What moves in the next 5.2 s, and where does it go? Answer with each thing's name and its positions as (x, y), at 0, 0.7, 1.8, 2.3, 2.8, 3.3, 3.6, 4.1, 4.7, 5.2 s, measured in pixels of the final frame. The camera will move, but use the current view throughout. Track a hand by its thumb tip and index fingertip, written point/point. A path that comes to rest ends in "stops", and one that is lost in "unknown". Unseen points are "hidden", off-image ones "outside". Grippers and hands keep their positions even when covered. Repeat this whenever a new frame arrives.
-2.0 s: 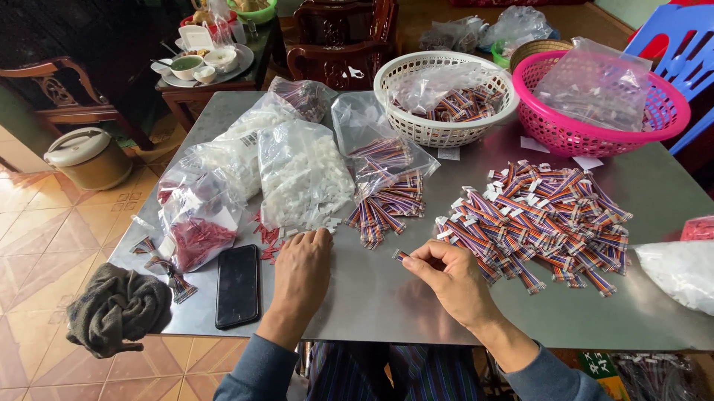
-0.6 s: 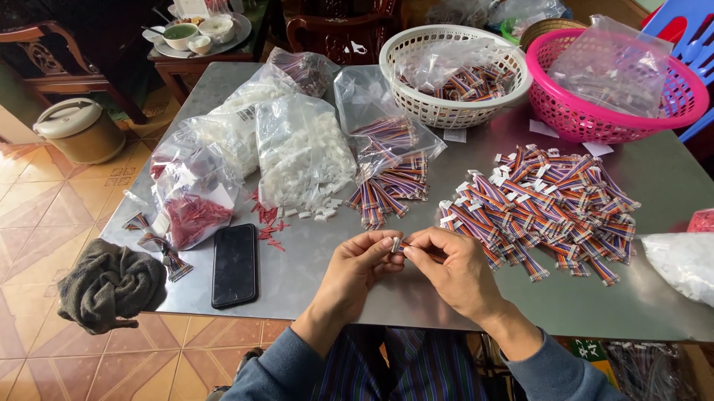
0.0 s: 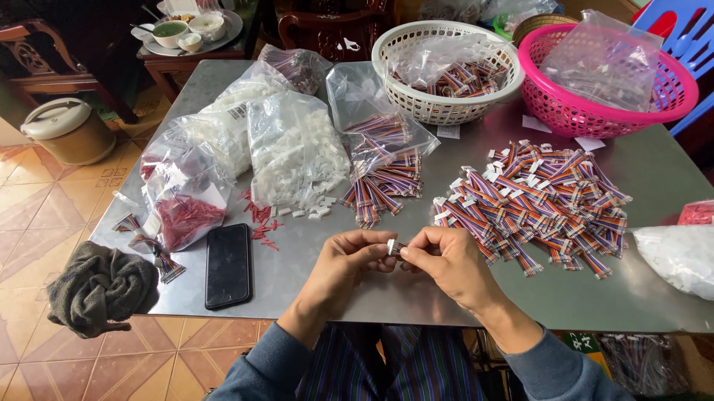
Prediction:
multicolored ribbon cable: (402, 251) (405, 251) (399, 251) (398, 255) (396, 251) (395, 251) (397, 254) (391, 248) (409, 231) (423, 218)
white plastic connector: (390, 246) (394, 248) (391, 249) (391, 250) (389, 248) hidden hidden hidden hidden (419, 208)
multicolored ribbon cable: hidden hidden hidden hidden hidden hidden hidden hidden (389, 199) (408, 221)
left hand: (387, 247)/(393, 239) (392, 252)/(392, 239) (384, 251)/(388, 243) (385, 253)/(389, 244) (384, 250)/(387, 241) (392, 241)/(392, 255) (391, 240)/(388, 256) (387, 239)/(385, 255) (370, 230)/(376, 227) (406, 248)/(407, 252)
right hand: (402, 253)/(404, 263) (406, 255)/(408, 265) (394, 256)/(397, 266) (395, 251)/(397, 260) (400, 252)/(398, 261) (396, 252)/(396, 267) (398, 250)/(392, 261) (390, 251)/(391, 266) (392, 208)/(397, 198) (408, 246)/(402, 235)

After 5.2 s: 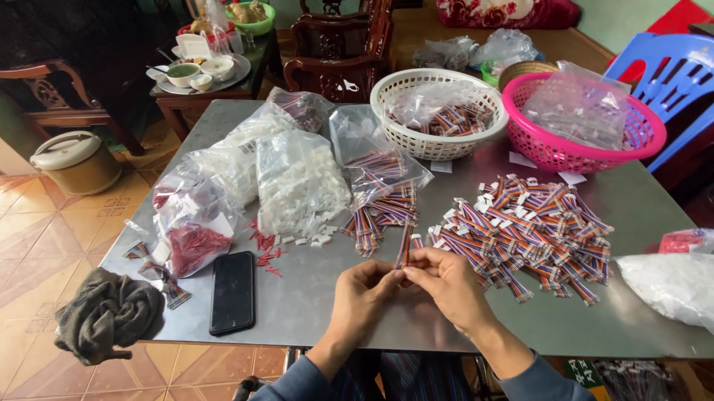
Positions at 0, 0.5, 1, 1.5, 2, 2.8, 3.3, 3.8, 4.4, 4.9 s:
multicolored ribbon cable: (404, 247) (408, 257) (407, 286) (409, 304) (414, 309) (399, 265) stops
left hand: (402, 273)/(404, 277) (404, 283)/(405, 289) (392, 271)/(393, 265) (399, 281)/(397, 284) (406, 280)/(400, 284) (335, 252)/(333, 240) (330, 256)/(330, 254) (329, 253)/(329, 250) (358, 256)/(357, 251) (381, 260)/(385, 256)
right hand: (405, 271)/(398, 261) (400, 270)/(404, 281) (393, 273)/(401, 291) (389, 290)/(414, 303) (393, 297)/(406, 308) (399, 268)/(401, 279) (399, 269)/(403, 283) (397, 270)/(405, 288) (402, 268)/(405, 281) (399, 267)/(399, 278)

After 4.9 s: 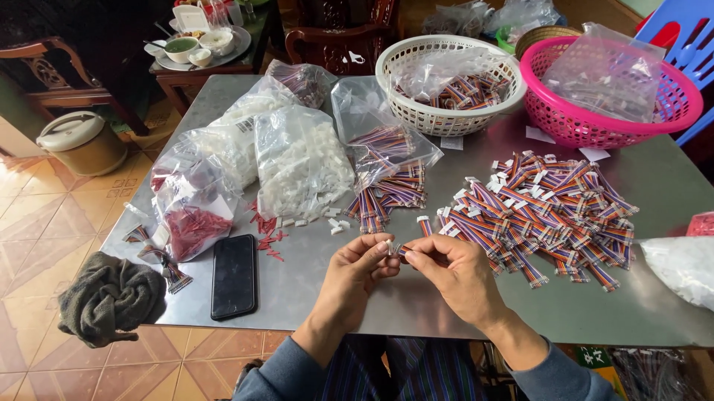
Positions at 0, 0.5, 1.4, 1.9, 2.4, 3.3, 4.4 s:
white plastic connector: (389, 245) (395, 250) (396, 254) (397, 257) (401, 260) (395, 261) (391, 253)
left hand: (387, 245)/(392, 241) (388, 247)/(396, 240) (391, 252)/(400, 245) (391, 256)/(396, 245) (395, 263)/(397, 249) (389, 263)/(393, 252) (389, 243)/(388, 264)
right hand: (406, 253)/(406, 265) (407, 258)/(406, 265) (406, 257)/(407, 274) (407, 263)/(409, 278) (404, 266)/(408, 277) (405, 268)/(403, 275) (398, 263)/(400, 274)

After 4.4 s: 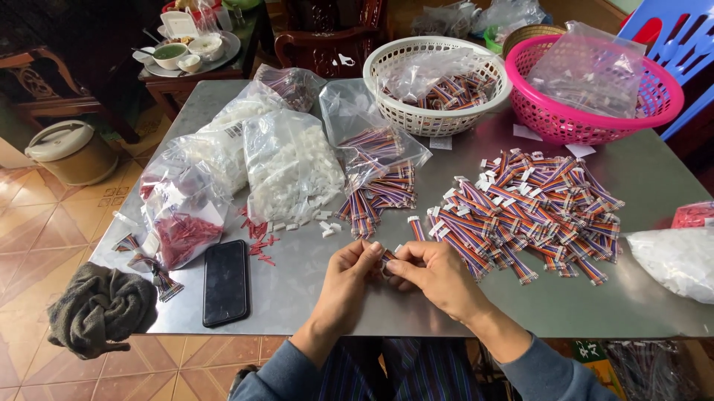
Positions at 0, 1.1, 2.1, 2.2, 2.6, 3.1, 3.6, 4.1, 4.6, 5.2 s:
multicolored ribbon cable: (388, 258) hidden (419, 240) stops
white plastic connector: (380, 254) hidden (413, 233) stops
multicolored ribbon cable: hidden (364, 217) (391, 234) (391, 236) (400, 242) (404, 262) (399, 289) (384, 262) (394, 261) (398, 253)
left hand: (378, 245)/(378, 266) (343, 232)/(345, 229) (384, 256)/(387, 267) (384, 259)/(389, 268) (395, 269)/(396, 276) (398, 277)/(400, 279) (392, 264)/(385, 266) (381, 255)/(376, 266) (328, 238)/(320, 232) (371, 247)/(373, 242)
right hand: (388, 264)/(390, 275) (371, 218)/(386, 218) (389, 263)/(393, 266) (392, 259)/(392, 252) (391, 257)/(390, 262) (398, 252)/(404, 265) (386, 273)/(392, 287) (382, 267)/(381, 276) (395, 264)/(396, 272) (400, 255)/(402, 268)

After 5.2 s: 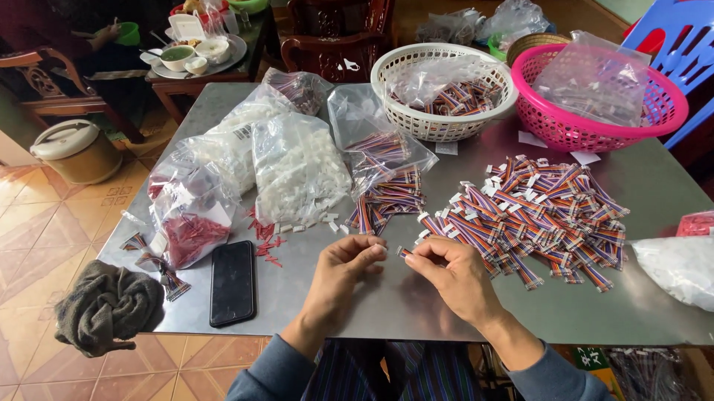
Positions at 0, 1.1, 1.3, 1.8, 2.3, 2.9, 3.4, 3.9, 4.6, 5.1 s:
white plastic connector: (382, 247) (394, 254) (394, 255) (396, 260) (397, 264) (396, 266) (393, 264) (393, 254) (394, 254) (408, 247)
left hand: (381, 249)/(382, 243) (389, 252)/(400, 244) (389, 252)/(400, 245) (392, 257)/(395, 249) (395, 267)/(396, 255) (393, 270)/(399, 260) (389, 268)/(395, 257) (390, 251)/(394, 264) (390, 250)/(388, 267) (388, 249)/(385, 264)
right hand: (410, 257)/(411, 270) (404, 261)/(403, 271) (404, 260)/(406, 275) (407, 266)/(409, 282) (407, 267)/(406, 277) (403, 269)/(404, 279) (400, 273)/(402, 280) (400, 262)/(400, 278) (400, 264)/(399, 272) (397, 268)/(401, 278)

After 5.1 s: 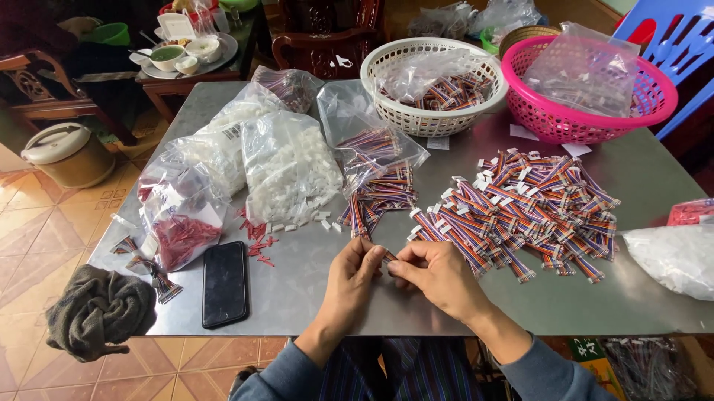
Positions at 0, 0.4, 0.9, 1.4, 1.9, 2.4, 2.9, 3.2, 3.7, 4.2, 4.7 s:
multicolored ribbon cable: (390, 257) (428, 241) hidden hidden hidden hidden hidden hidden hidden hidden hidden
multicolored ribbon cable: hidden hidden (361, 210) (390, 237) (400, 241) (405, 258) (400, 286) (405, 289) (388, 257) (394, 250) (396, 248)
left hand: (381, 248)/(378, 262) (333, 232)/(341, 233) (343, 232)/(343, 232) (385, 245)/(382, 265) (397, 264)/(395, 273) (400, 271)/(400, 273) (388, 257)/(385, 260) (391, 260)/(389, 265) (383, 251)/(377, 258) (335, 233)/(344, 223) (369, 242)/(372, 232)
right hand: (390, 266)/(393, 276) (421, 246)/(427, 245) (368, 219)/(369, 213) (391, 250)/(395, 253) (391, 257)/(392, 262) (399, 248)/(405, 257) (382, 267)/(396, 280) (384, 272)/(407, 282) (383, 261)/(384, 267) (394, 253)/(397, 267) (398, 251)/(402, 265)

